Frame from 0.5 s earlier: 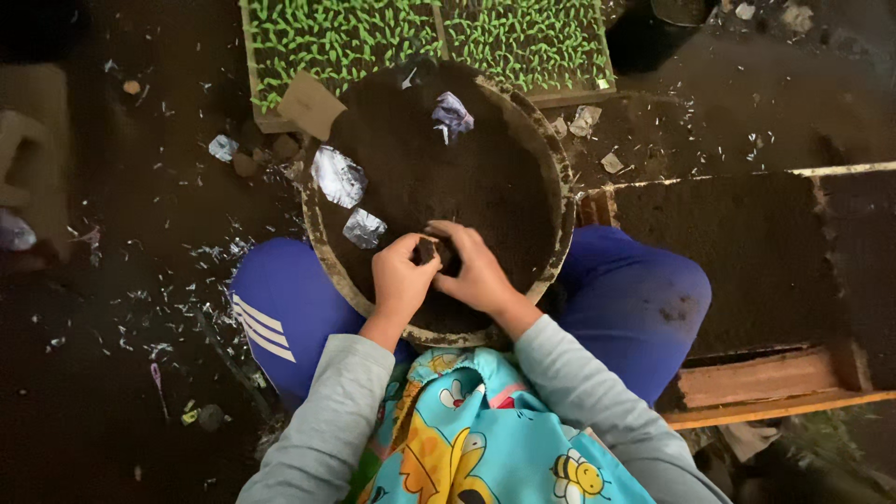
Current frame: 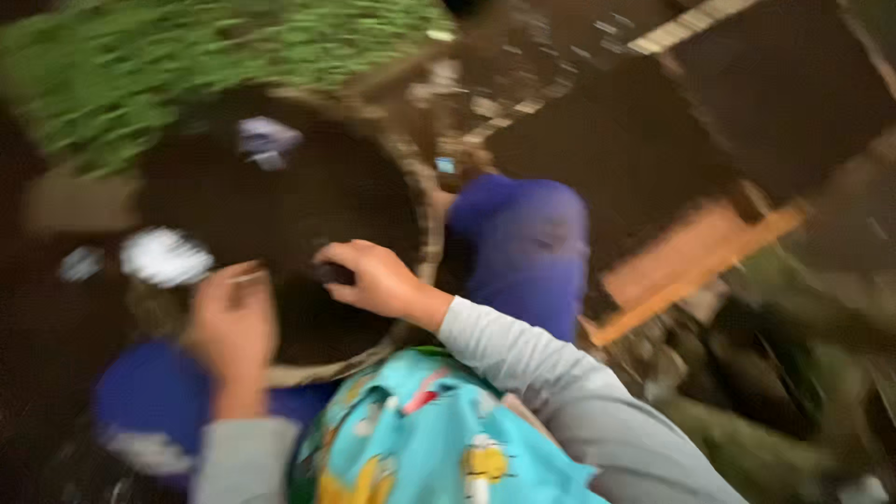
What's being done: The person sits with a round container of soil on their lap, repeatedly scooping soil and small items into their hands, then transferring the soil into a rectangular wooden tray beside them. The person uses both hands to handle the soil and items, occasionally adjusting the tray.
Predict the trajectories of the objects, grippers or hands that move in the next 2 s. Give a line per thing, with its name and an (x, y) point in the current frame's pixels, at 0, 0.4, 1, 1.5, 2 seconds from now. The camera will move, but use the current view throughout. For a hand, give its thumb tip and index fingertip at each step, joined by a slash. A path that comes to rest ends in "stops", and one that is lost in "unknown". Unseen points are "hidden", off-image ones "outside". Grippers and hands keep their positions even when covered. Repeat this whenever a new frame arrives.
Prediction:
small soil-filled seedling bag: (332, 272) (635, 233) hidden hidden hidden
small clear empty plastic bag: (247, 289) (270, 283) (301, 274) (317, 282) (307, 301)
left hand: (262, 276)/(250, 270) (226, 296)/(212, 292) (297, 282)/(290, 272) (317, 286)/(320, 279) (317, 302)/(320, 292)
right hand: (328, 290)/(317, 261) (630, 246)/(642, 222) (587, 280)/(589, 283) (375, 275)/(355, 246) (310, 286)/(307, 285)

